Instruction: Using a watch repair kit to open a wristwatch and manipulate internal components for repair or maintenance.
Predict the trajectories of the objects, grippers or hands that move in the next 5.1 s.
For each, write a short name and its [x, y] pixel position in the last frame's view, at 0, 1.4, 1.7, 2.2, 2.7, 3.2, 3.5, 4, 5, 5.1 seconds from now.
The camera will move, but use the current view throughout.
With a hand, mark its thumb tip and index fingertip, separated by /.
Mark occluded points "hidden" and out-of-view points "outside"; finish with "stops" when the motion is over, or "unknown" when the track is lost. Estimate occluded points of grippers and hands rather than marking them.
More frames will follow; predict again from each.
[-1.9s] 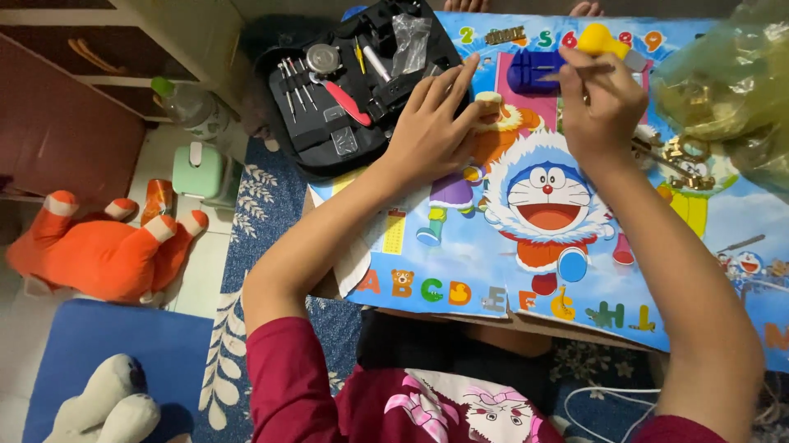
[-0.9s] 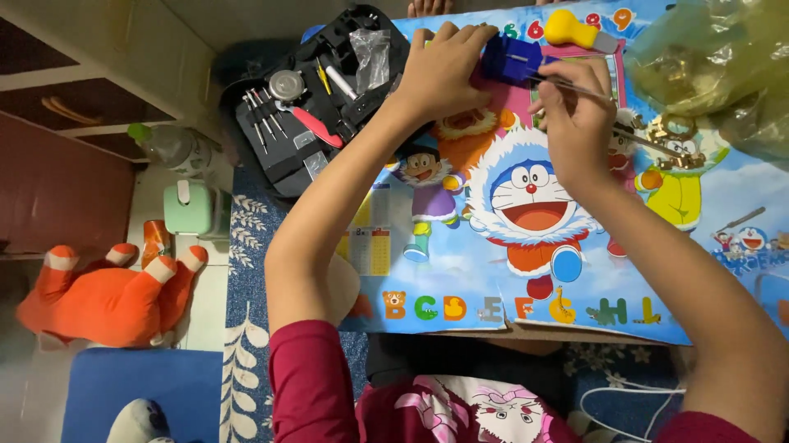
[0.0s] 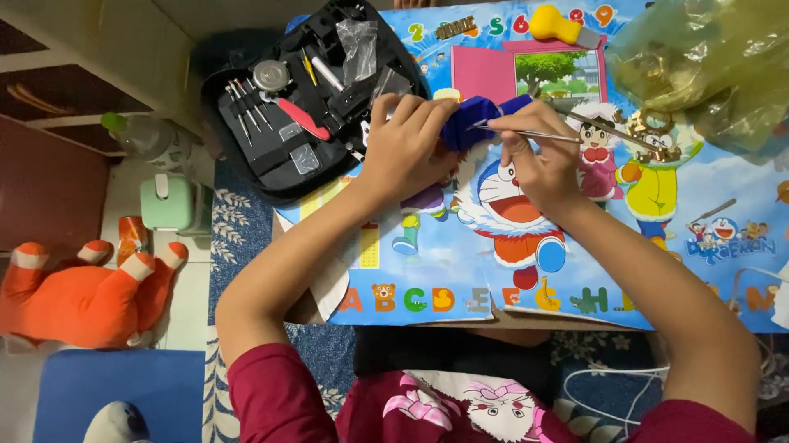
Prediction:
blue watch link pin remover: [478, 121] [482, 117] [485, 120] [482, 124] [479, 126] [480, 130] [483, 132] [499, 137] stops
metal tweezers: [528, 133] [510, 148] [512, 148] [549, 120] [534, 139] [528, 138] [543, 118] [553, 103] stops
left hand: [450, 146]/[459, 103] [453, 145]/[464, 106] [458, 147]/[467, 104] [456, 151]/[461, 109] [456, 147]/[459, 102] [455, 149]/[464, 105] [453, 145]/[469, 111] [463, 147]/[481, 128] [476, 152]/[467, 131] [479, 154]/[466, 131]
right hand: [508, 130]/[488, 127] [478, 139]/[476, 133] [478, 138]/[481, 133] [524, 115]/[518, 117] [508, 137]/[503, 128] [501, 138]/[495, 134] [518, 115]/[505, 135] [530, 105]/[527, 140] [547, 105]/[535, 128] [542, 110]/[531, 130]

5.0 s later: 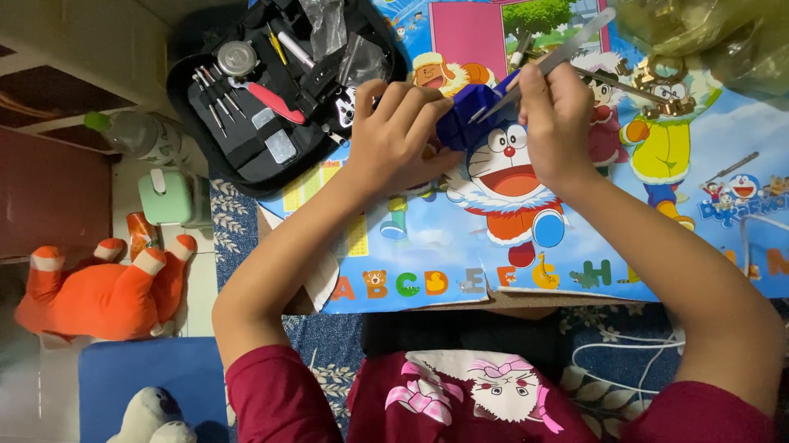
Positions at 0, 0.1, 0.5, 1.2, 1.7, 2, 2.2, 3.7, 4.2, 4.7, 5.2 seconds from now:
metal tweezers: [545, 65] [541, 69] [539, 78] [512, 117] [533, 73] [532, 71] [531, 71] [532, 64] [529, 65] [530, 69] [533, 63]
left hand: [456, 127]/[442, 106] [460, 130]/[441, 106] [464, 131]/[449, 95] [454, 130]/[449, 81] [459, 132]/[449, 82] [458, 131]/[449, 82] [457, 131]/[448, 81] [460, 137]/[445, 97] stops
right hand: [532, 66]/[522, 94] [526, 73]/[518, 96] [512, 83]/[502, 95] [479, 115]/[476, 108] [501, 79]/[492, 92] [505, 74]/[490, 90] [504, 73]/[490, 90] [508, 67]/[504, 90] [506, 71]/[500, 87] [500, 73]/[493, 93] [508, 66]/[497, 89]

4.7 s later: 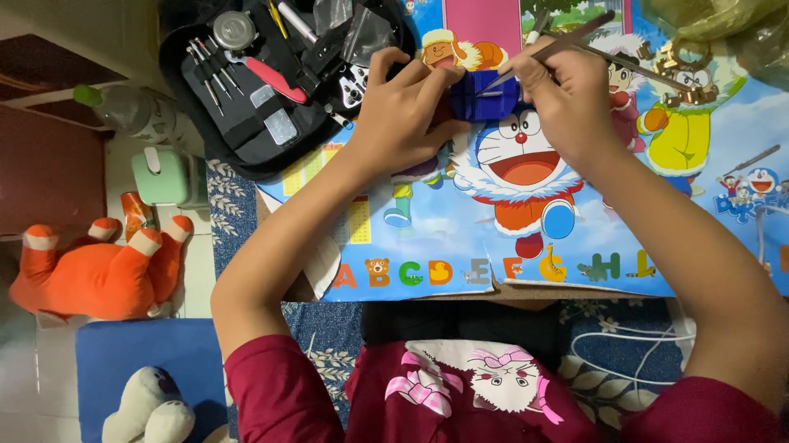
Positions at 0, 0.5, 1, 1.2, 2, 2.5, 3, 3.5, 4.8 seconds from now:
blue watch link pin remover: [488, 96] [491, 95] [492, 95] [491, 96] [490, 97] [490, 96] [491, 97] [492, 96] [506, 120]
metal tweezers: [550, 50] [553, 44] [553, 44] [557, 40] [554, 45] [555, 47] [550, 48] [553, 41] [526, 61]
left hand: [471, 120]/[456, 75] [474, 118]/[457, 74] [473, 118]/[459, 73] [472, 119]/[459, 74] [472, 119]/[458, 74] [473, 119]/[460, 74] [473, 120]/[459, 77] [475, 118]/[461, 75] [466, 115]/[481, 71]
right hand: [518, 54]/[508, 75] [527, 46]/[512, 71] [523, 49]/[516, 71] [530, 44]/[517, 60] [525, 50]/[515, 71] [527, 52]/[513, 70] [522, 54]/[506, 72] [529, 44]/[519, 72] [501, 80]/[504, 97]

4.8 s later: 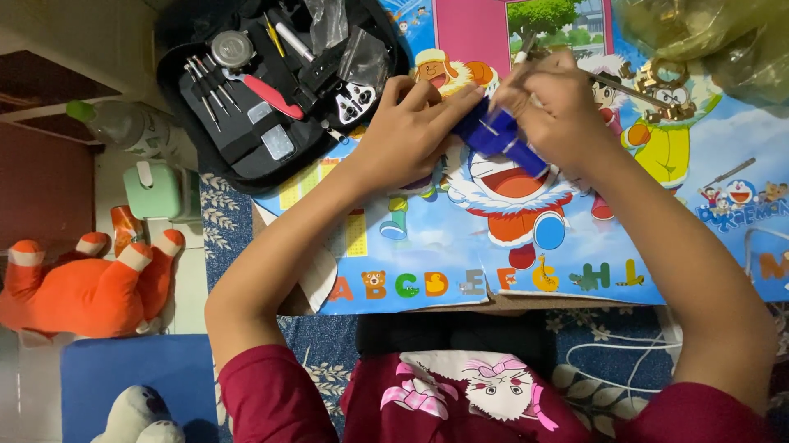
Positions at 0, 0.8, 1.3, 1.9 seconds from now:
blue watch link pin remover: [497, 135] [483, 140] [477, 132] [478, 134]
metal tweezers: [515, 80] [531, 87] [549, 80] [536, 112]
left hand: [459, 130]/[473, 89] [477, 161]/[469, 83] [471, 156]/[474, 83] [449, 151]/[462, 116]
right hand: [491, 98]/[495, 113] [501, 93]/[494, 103] [520, 82]/[515, 95] [495, 112]/[502, 117]

